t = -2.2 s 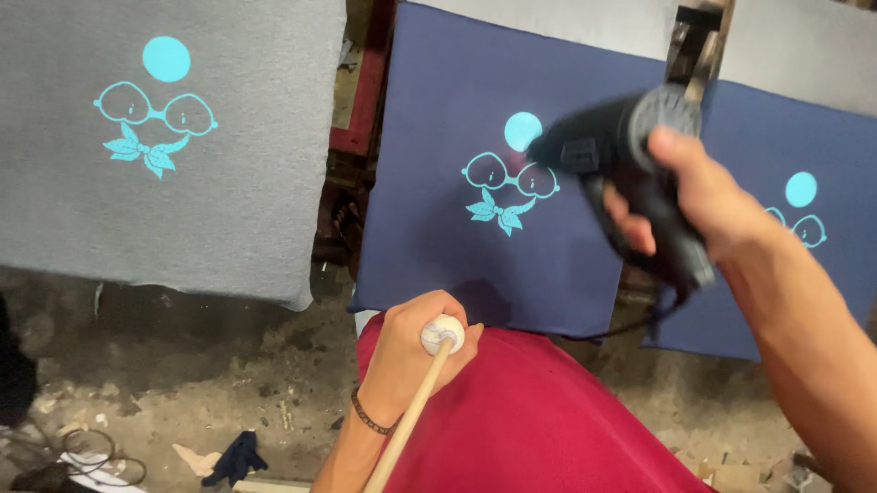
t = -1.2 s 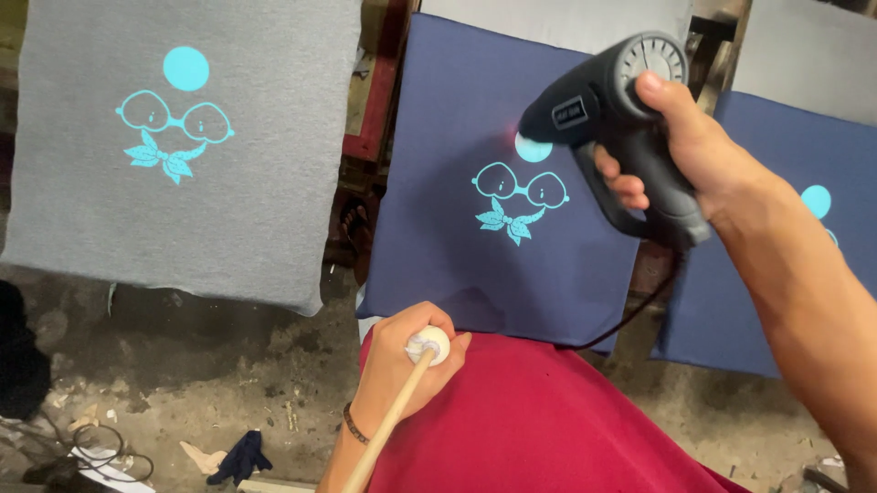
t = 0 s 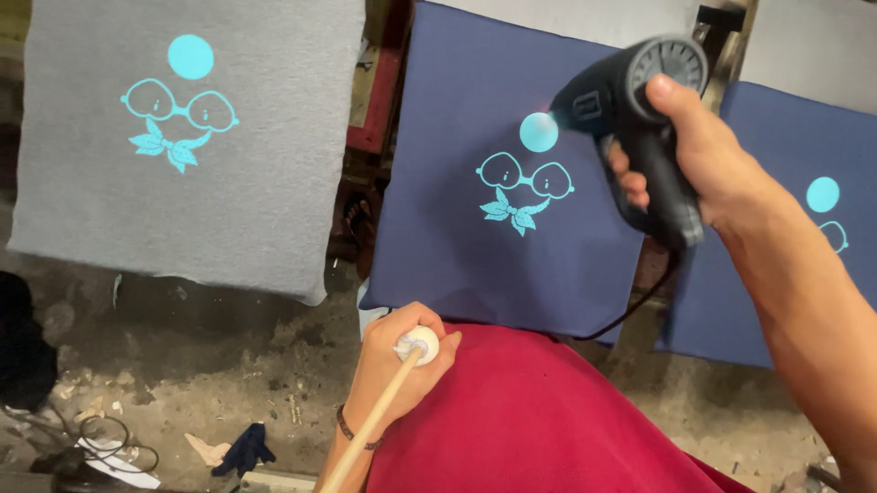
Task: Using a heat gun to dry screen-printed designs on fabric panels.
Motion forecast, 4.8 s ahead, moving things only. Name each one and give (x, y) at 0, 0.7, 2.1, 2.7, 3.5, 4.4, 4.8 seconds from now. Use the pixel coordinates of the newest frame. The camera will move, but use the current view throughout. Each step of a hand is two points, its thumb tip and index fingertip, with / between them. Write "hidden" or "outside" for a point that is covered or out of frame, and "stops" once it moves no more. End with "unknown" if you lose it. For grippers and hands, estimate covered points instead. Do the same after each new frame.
black heat gun: (639, 115) (731, 282) (109, 133) (65, 143) (19, 165) (56, 175) (6, 142)
small white bottle with wooden stick: (417, 348) (299, 329) outside outside outside outside outside
left hand: (457, 337)/(436, 350) (333, 332)/(309, 336) outside outside outside (16, 219)/outside (39, 272)/(20, 283)
right hand: (653, 87)/(620, 165) (720, 408)/(717, 394) (61, 111)/(148, 148) (21, 116)/(100, 197) outside/(73, 189) (0, 154)/(101, 212) outside/(70, 104)

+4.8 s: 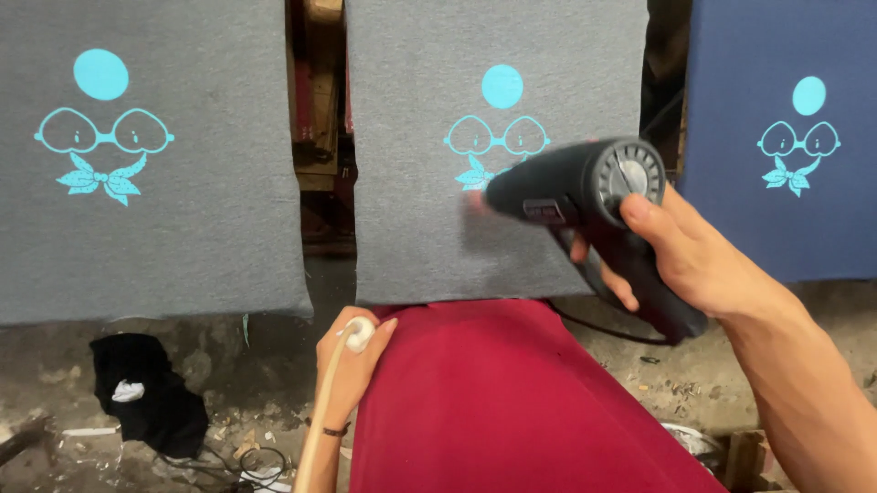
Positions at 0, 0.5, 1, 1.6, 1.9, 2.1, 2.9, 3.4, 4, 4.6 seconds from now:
black heat gun: (592, 205) (577, 199) (561, 174) (559, 170) (572, 189) (566, 197) (537, 137) (548, 100) (575, 81) (599, 117)
small white bottle with wooden stick: (356, 334) (339, 360) (345, 364) (339, 358) (325, 333) (336, 295) (350, 280) (345, 277) stops
left hand: (391, 321)/(376, 335) (370, 354)/(352, 335) (375, 357)/(366, 353) (369, 350)/(359, 341) (357, 320)/(341, 320) (367, 280)/(346, 284) (377, 269)/(356, 282) stops
right hand: (626, 200)/(577, 158) (598, 193)/(568, 174) (566, 173)/(553, 195) (574, 168)/(552, 173) (590, 188)/(550, 142) (590, 190)/(542, 153) (542, 127)/(500, 148) (552, 92)/(544, 116) (585, 60)/(565, 93) (613, 105)/(578, 143)

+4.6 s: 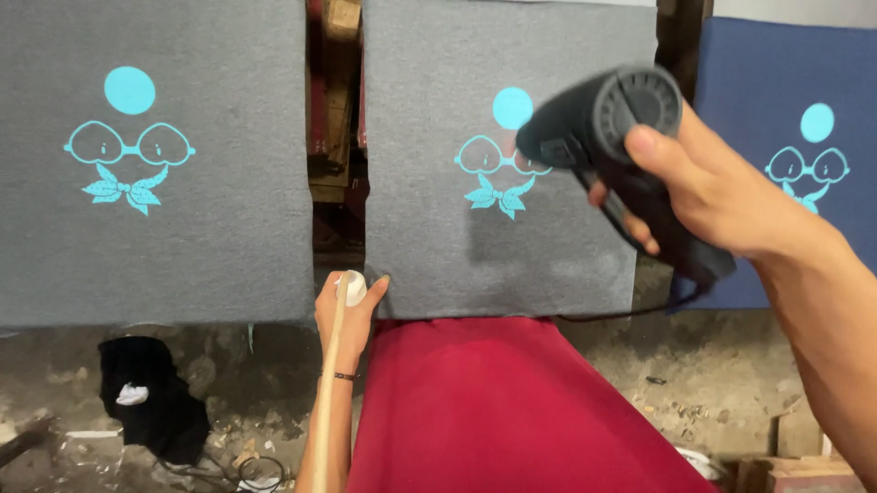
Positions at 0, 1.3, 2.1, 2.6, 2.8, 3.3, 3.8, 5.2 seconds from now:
black heat gun: (611, 141) (570, 174) (656, 112) (665, 145) (692, 172) (694, 159) (634, 172) (613, 75)
right hand: (625, 131)/(589, 165) (590, 160)/(565, 188) (676, 99)/(638, 155) (704, 130)/(655, 178) (738, 153)/(668, 212) (718, 155)/(677, 160) (672, 159)/(626, 215) (639, 49)/(595, 94)

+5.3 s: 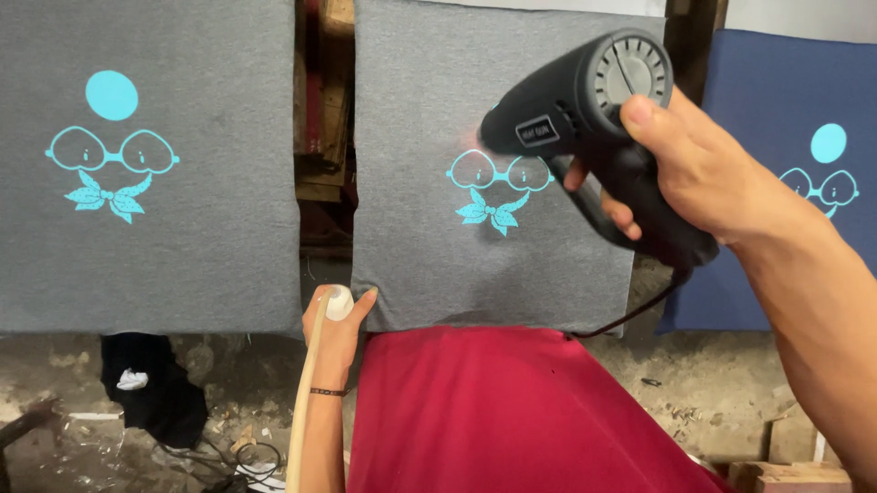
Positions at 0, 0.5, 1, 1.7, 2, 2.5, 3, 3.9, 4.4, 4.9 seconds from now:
black heat gun: (595, 116) (612, 82) (643, 134) (636, 133) (673, 143) (645, 331) (252, 452) (12, 238) outside outside
small white bottle with wooden stick: (337, 303) (336, 304) (336, 304) (342, 372) (366, 407) (313, 430) (205, 455) (94, 374) (71, 367) (78, 372)
left hand: (374, 292)/(351, 300) (374, 293)/(350, 301) (373, 291)/(349, 300) (370, 352)/(348, 367) (389, 387)/(369, 398) (310, 425)/(316, 425) (197, 442)/(212, 455) (91, 364)/(104, 374) (70, 356)/(83, 371) (102, 376)/(93, 366)
right hand: (624, 95)/(579, 141) (630, 65)/(611, 95) (680, 111)/(620, 145) (655, 120)/(627, 150) (693, 141)/(664, 132) outside/(648, 410) outside outside/(67, 279) outside/(8, 302) outside

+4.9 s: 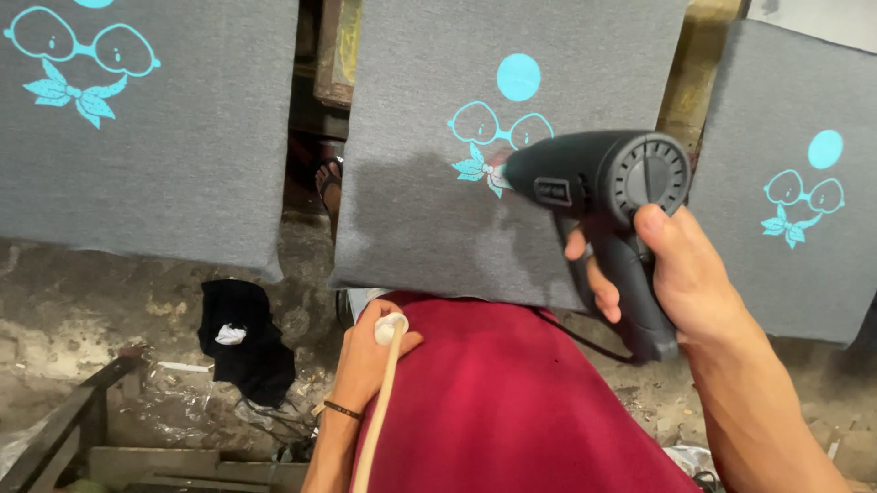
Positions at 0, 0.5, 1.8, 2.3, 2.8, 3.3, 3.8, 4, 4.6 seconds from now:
black heat gun: (608, 201) (638, 184) (585, 188) (563, 194) (561, 158) (568, 143) (556, 94) (533, 103) (556, 97)
small white bottle with wooden stick: (391, 330) (388, 324) (329, 297) (325, 293) (325, 289) (324, 289) (325, 292) (324, 287) (329, 285)
left hand: (417, 336)/(400, 326) (418, 318)/(394, 327) (359, 283)/(337, 267) (356, 278)/(339, 270) stops
right hand: (642, 210)/(574, 244) (667, 195)/(606, 211) (614, 205)/(555, 240) (601, 200)/(543, 252) (591, 171)/(544, 214) (600, 146)/(550, 188) (577, 98)/(534, 159) (572, 88)/(525, 175) (601, 75)/(542, 172)

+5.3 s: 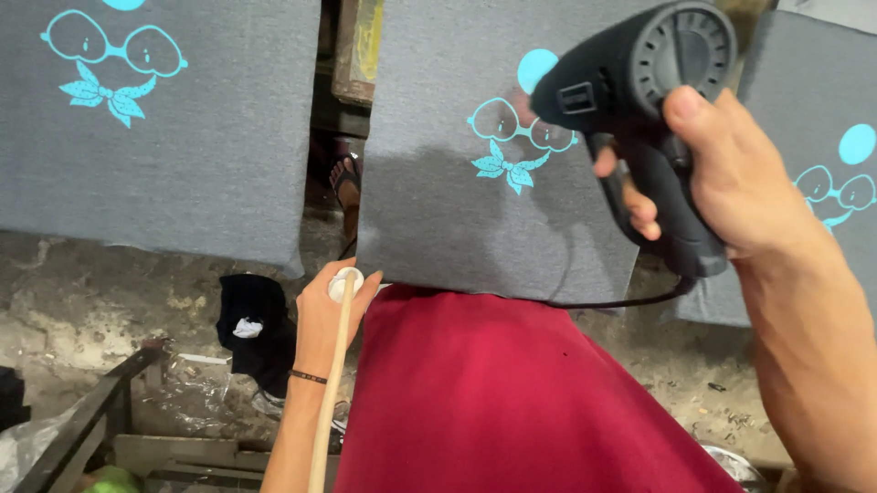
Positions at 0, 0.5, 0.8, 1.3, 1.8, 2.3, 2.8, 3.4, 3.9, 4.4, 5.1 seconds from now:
black heat gun: (641, 99) (634, 145) (607, 152) (620, 88) (672, 166) (710, 145) (707, 137) (673, 122) (689, 53) (685, 54) (703, 69)
small white bottle with wooden stick: (345, 286) (344, 285) (342, 283) (343, 287) (339, 268) (336, 257) (337, 254) (336, 254) (339, 266) stops
left hand: (378, 275)/(360, 267) (377, 274)/(358, 264) (376, 273)/(357, 264) (376, 276)/(356, 262) (373, 259)/(353, 270) (373, 247)/(342, 270) (372, 245)/(337, 272) (370, 246)/(342, 272) (373, 257)/(354, 253) stops
right hand: (674, 97)/(606, 169) (695, 134)/(609, 207) (654, 145)/(585, 212) (645, 92)/(583, 152) (729, 166)/(640, 226) (751, 153)/(668, 196) (771, 135)/(667, 199) (732, 111)/(639, 186) (727, 39)/(647, 90) (728, 24)/(645, 96) (771, 36)/(662, 137)

